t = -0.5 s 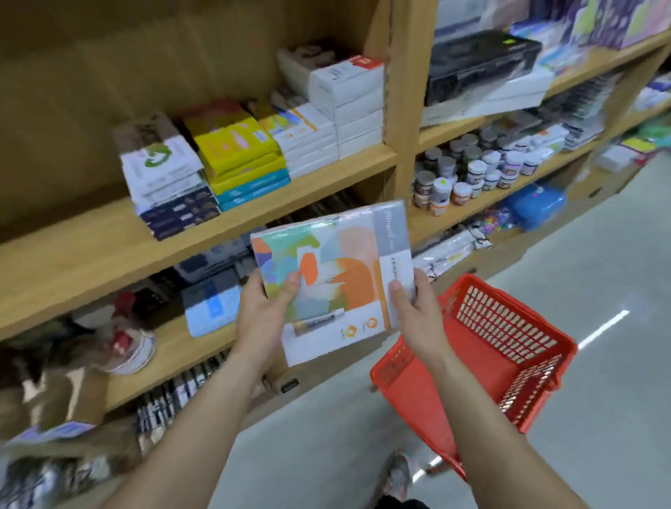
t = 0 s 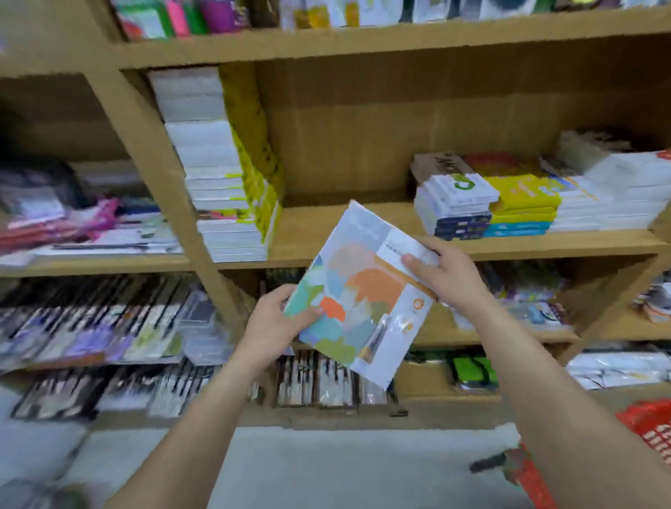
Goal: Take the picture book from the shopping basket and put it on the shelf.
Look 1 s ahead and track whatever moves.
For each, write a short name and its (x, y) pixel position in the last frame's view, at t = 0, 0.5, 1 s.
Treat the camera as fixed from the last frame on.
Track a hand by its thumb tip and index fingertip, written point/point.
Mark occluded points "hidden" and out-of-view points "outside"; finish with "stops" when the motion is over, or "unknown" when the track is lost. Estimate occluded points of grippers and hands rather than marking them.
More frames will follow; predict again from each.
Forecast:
colorful picture book: (363, 293) (342, 230) (347, 205)
left hand: (319, 310)/(315, 301) (319, 241)/(310, 236) (341, 230)/(325, 211)
right hand: (403, 254)/(401, 245) (363, 249)/(379, 231) (347, 223)/(363, 205)

